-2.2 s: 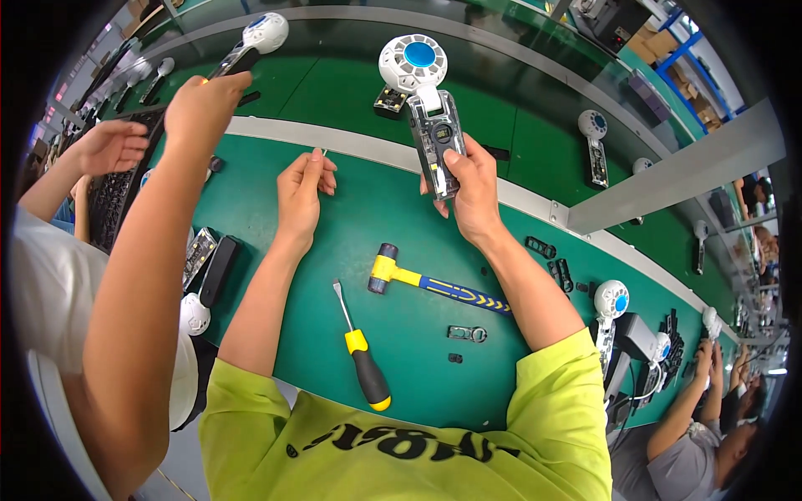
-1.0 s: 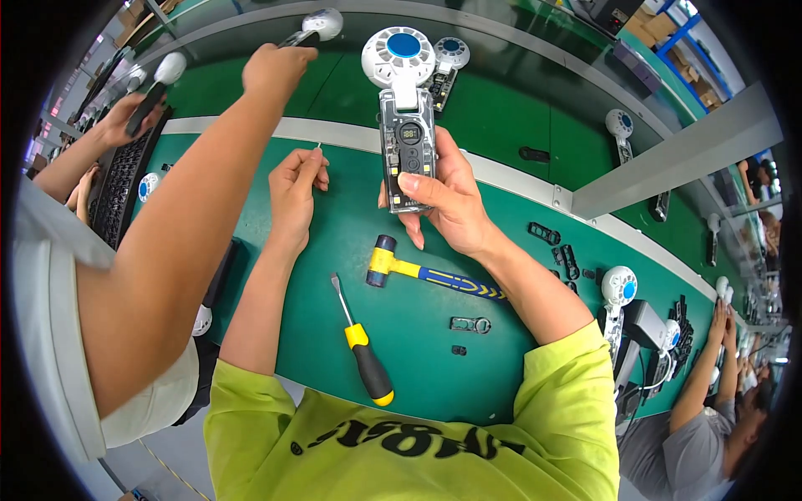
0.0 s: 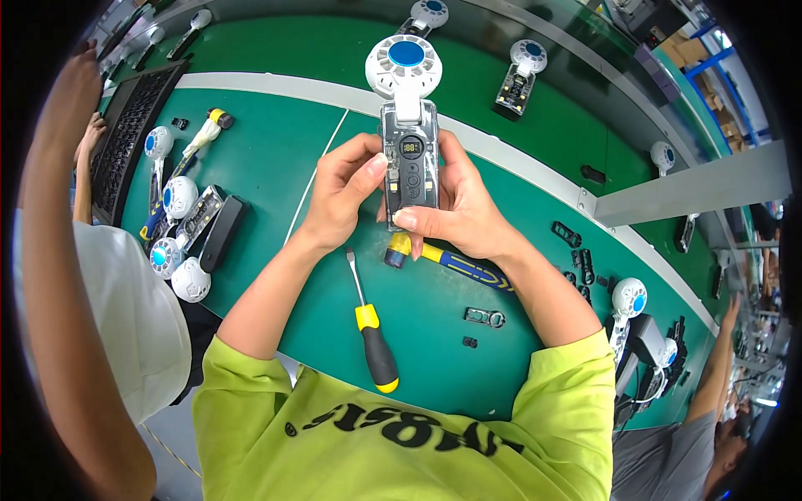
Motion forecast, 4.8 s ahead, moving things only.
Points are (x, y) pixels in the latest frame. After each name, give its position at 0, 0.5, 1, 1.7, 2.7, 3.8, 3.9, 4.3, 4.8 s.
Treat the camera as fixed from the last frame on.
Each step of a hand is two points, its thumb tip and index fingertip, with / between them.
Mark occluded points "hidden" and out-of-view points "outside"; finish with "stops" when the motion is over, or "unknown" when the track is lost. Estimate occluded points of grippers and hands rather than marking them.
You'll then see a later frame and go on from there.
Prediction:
white handheld fan with clear and black handle: (409, 130) (557, 70) (628, 129) (703, 178) stops
white handheld fan with clear and black handle: (520, 78) (520, 78) (520, 78) (565, 89) (411, 122) (475, 107) (474, 106) (466, 105) (454, 110)
black plastic fan insert: hidden hidden hidden hidden hidden (401, 136) (404, 138) (419, 156) (409, 160)
left hand: (381, 156)/(399, 155) (381, 151)/(391, 149) (378, 151)/(384, 151) (215, 137)/(203, 129) (230, 63)/(220, 52) (431, 129)/(408, 138) (436, 133)/(410, 140) (429, 172)/(416, 156) (418, 171)/(415, 150)
right hand: (394, 216)/(403, 133) (565, 93)/(554, 93) (619, 137)/(617, 139) (576, 109)/(569, 117) (426, 171)/(437, 152) (398, 173)/(453, 105) (402, 170)/(453, 107) (402, 173)/(447, 109) (399, 179)/(445, 111)

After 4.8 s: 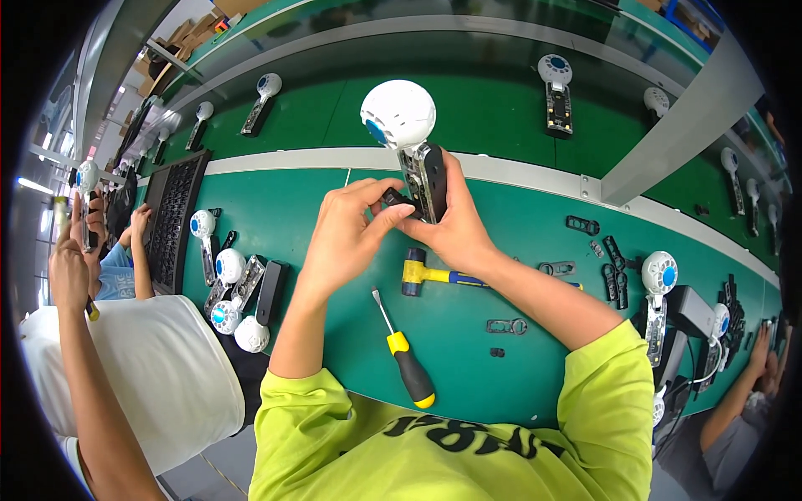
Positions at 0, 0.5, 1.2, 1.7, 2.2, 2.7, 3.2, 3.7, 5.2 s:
white handheld fan with clear and black handle: (414, 149) (409, 157) (379, 182) (296, 241) (252, 302) (277, 311) (262, 327) (248, 338) (320, 228)
yellow and blue mallet: (461, 278) (461, 278) (461, 278) (461, 278) (425, 283) (426, 312) (592, 325) (437, 274) (447, 263)
left hand: (406, 210)/(401, 192) (417, 199)/(397, 163) (393, 197)/(401, 174) (283, 239)/(349, 207) (233, 280)/(314, 242) (250, 276)/(322, 255) (243, 288)/(313, 259) (238, 288)/(311, 258) (289, 221)/(349, 198)
right hand: (397, 220)/(420, 149) (400, 212)/(417, 154) (389, 257)/(378, 209) (437, 287)/(432, 253) (418, 300)/(442, 294) (413, 351)/(456, 344) (401, 334)/(437, 336) (375, 318)/(419, 317) (387, 216)/(384, 236)

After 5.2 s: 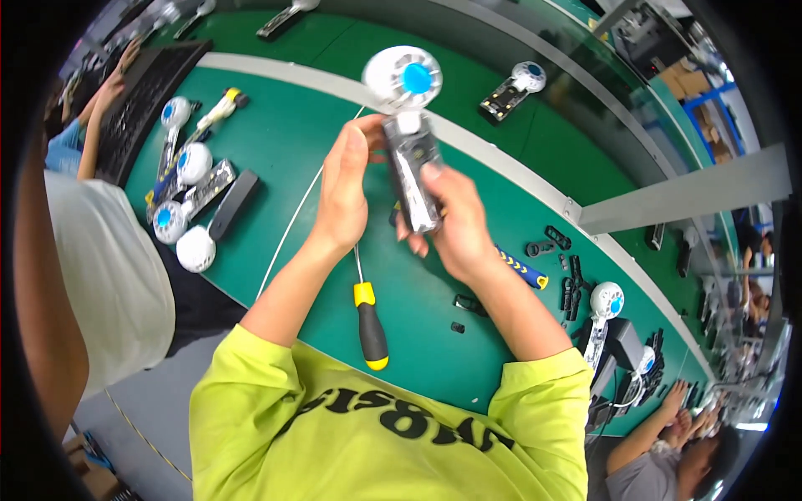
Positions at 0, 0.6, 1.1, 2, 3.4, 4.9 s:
white handheld fan with clear and black handle: (410, 133) (683, 274) stops
white handheld fan with clear and black handle: (288, 15) (288, 15) (288, 15) (288, 15) (288, 15) (470, 210)
yellow and blue mallet: (497, 254) (497, 254) (497, 254) (476, 240) (438, 214) (438, 214)
left hand: (340, 120)/(398, 130) (408, 204)/(406, 180) (178, 109)/(161, 104) (226, 56)/(222, 43) (364, 54)/(370, 38) (459, 249)/(464, 220)
right hand: (433, 162)/(411, 182) (535, 127)/(520, 122) (450, 184)/(441, 168) (404, 224)/(407, 207) (559, 275)/(578, 267) (433, 269)/(482, 226)

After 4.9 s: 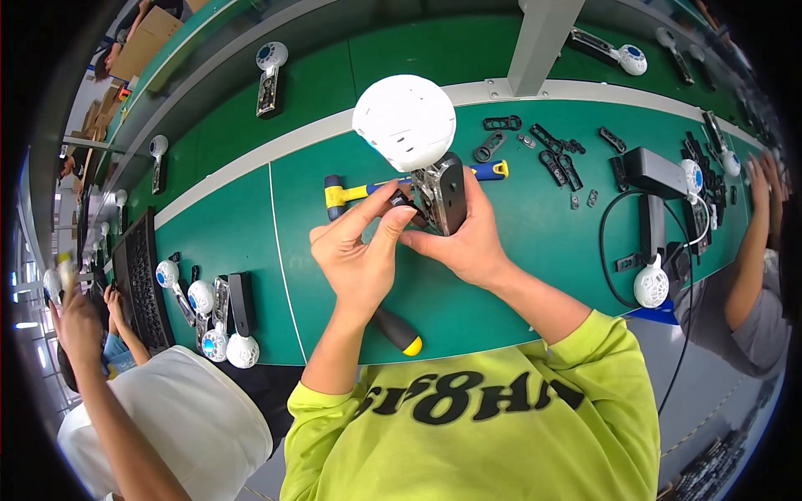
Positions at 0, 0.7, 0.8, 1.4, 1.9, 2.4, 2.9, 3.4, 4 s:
white handheld fan with clear and black handle: (421, 160) (428, 167) (419, 179) (319, 160) (351, 147) (353, 148) (332, 162) (309, 135) (370, 141)
yellow and blue mallet: (391, 185) (391, 185) (391, 185) (391, 185) (402, 176) (491, 128) (420, 172) (393, 208) (381, 221)
left hand: (409, 208)/(395, 182) (425, 206)/(424, 182) (424, 207)/(434, 188) (254, 197)/(302, 159) (226, 234)/(271, 186) (239, 225)/(292, 185) (227, 227)/(278, 194) (202, 228)/(253, 187) (262, 174)/(312, 135)
right hand: (404, 237)/(422, 172) (420, 260)/(409, 214) (421, 275)/(401, 228) (403, 218)/(398, 176) (395, 190)/(428, 194) (412, 192)/(450, 216) (433, 216)/(467, 222) (397, 220)/(432, 212) (328, 178)/(320, 189)

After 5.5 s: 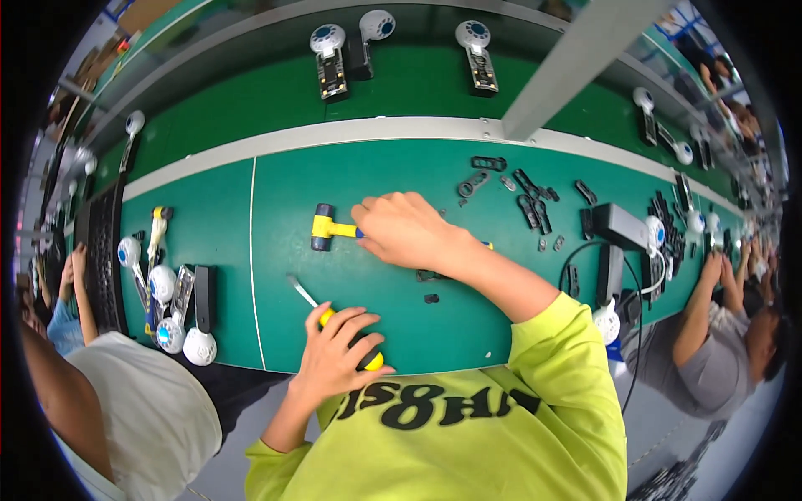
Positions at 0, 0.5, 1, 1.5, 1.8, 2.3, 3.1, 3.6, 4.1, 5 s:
yellow and blue mallet: (376, 234) (480, 347) (567, 308) (553, 279) (540, 279) (395, 382) stops
black and yellow screwdriver: (335, 324) (265, 220) stops
bunch of black plastic parts: (521, 193) (521, 193) (514, 196) (512, 201) (498, 199) (482, 182) (472, 188) stops
left hand: (382, 360)/(376, 339) (418, 304)/(426, 253) (517, 258)/(558, 203) (497, 252)/(520, 169) (488, 249)/(490, 150) (463, 246)/(468, 163) (396, 437)/(392, 408) (161, 252)/(165, 251) (83, 309)/(92, 291) (130, 171)/(131, 171)
right hand: (366, 239)/(364, 216) (457, 308)/(460, 292) (561, 245)/(574, 227) (498, 221)/(519, 180) (483, 222)/(518, 162) (452, 223)/(456, 164) (487, 272)/(568, 162) unknown

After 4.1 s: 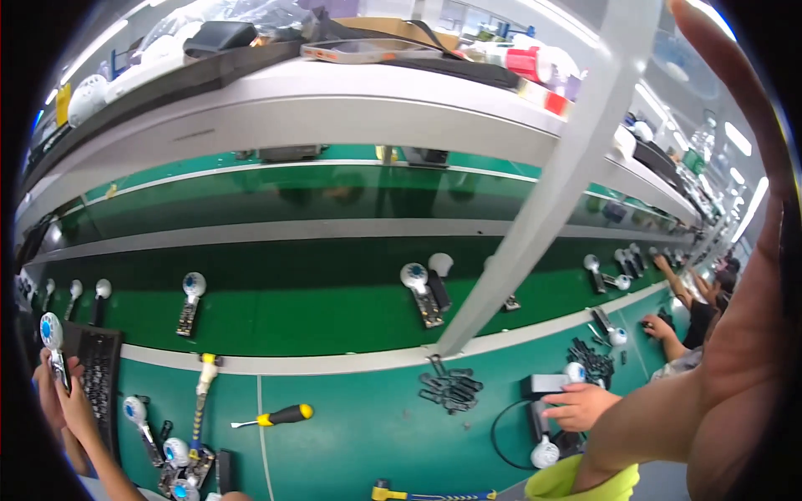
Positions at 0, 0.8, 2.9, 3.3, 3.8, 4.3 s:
black and yellow screwdriver: (272, 418) (272, 418) (239, 419) (244, 411) (282, 417) (275, 453)
pair of white handheld fans: (183, 470) hidden (173, 479) (163, 464) (243, 457) (379, 417)
left hand: (75, 412)/(84, 401) (150, 329)/(151, 329) (204, 449)/(194, 428) (218, 468)/(182, 442) (249, 450)/(245, 411) (346, 467)/(379, 433)
right hand: (615, 243)/(734, 159) (511, 347)/(653, 336) (277, 430)/(259, 422) (288, 429)/(271, 414) (319, 436)/(317, 424) (389, 403)/(357, 409)

